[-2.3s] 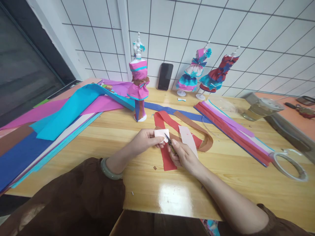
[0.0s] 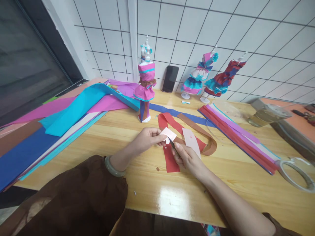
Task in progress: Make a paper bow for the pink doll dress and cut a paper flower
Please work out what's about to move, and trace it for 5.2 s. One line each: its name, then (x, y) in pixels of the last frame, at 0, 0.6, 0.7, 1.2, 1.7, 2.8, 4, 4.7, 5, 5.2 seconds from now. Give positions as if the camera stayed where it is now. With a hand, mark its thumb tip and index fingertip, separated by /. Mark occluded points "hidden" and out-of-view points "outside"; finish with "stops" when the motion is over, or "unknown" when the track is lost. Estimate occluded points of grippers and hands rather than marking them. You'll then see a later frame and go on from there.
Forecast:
small pale pink paper piece: (168, 134) (167, 136) (167, 136) (167, 136) (166, 137) (168, 139) (168, 144) stops
left hand: (168, 137)/(167, 141) (168, 136)/(168, 138) (167, 136)/(168, 139) (168, 137)/(165, 138) (170, 143)/(168, 146) (169, 141)/(165, 141) (171, 146)/(170, 145) (170, 145)/(169, 143) (171, 145)/(170, 143) (170, 142)/(170, 143)
right hand: (175, 143)/(175, 156) (174, 145)/(174, 157) (174, 145)/(174, 158) (176, 142)/(175, 154) (175, 144)/(173, 156) (176, 143)/(175, 155) (176, 142)/(174, 155) (176, 143)/(181, 161) stops

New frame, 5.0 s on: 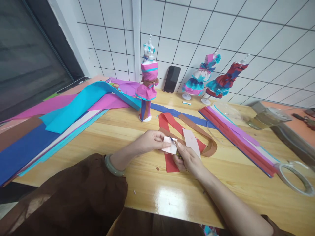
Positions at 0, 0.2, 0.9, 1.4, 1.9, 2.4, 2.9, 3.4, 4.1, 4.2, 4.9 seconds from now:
left hand: (171, 145)/(170, 143) (171, 142)/(170, 143) (172, 145)/(169, 146) (172, 146)/(168, 147) (172, 145)/(169, 146) (173, 145)/(168, 146) stops

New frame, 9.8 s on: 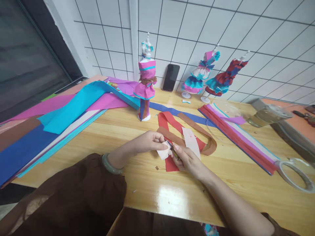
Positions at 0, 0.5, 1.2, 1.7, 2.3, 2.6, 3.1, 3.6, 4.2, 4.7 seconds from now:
small pale pink paper piece: (164, 151) (165, 151) (164, 149) (164, 147) (166, 142) (166, 140) stops
left hand: (169, 148)/(163, 148) (169, 147)/(164, 148) (169, 146)/(165, 147) (169, 145)/(166, 145) (170, 145)/(171, 146) (168, 143)/(168, 146) (168, 141)/(171, 141) (169, 142)/(171, 144) stops

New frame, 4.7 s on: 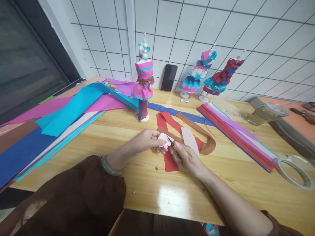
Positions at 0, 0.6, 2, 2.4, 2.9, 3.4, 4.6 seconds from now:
left hand: (169, 143)/(169, 145) (168, 140)/(166, 144) (167, 139)/(167, 144) (168, 140)/(168, 144) (168, 140)/(167, 145) (167, 139)/(166, 144) (167, 136)/(167, 143)

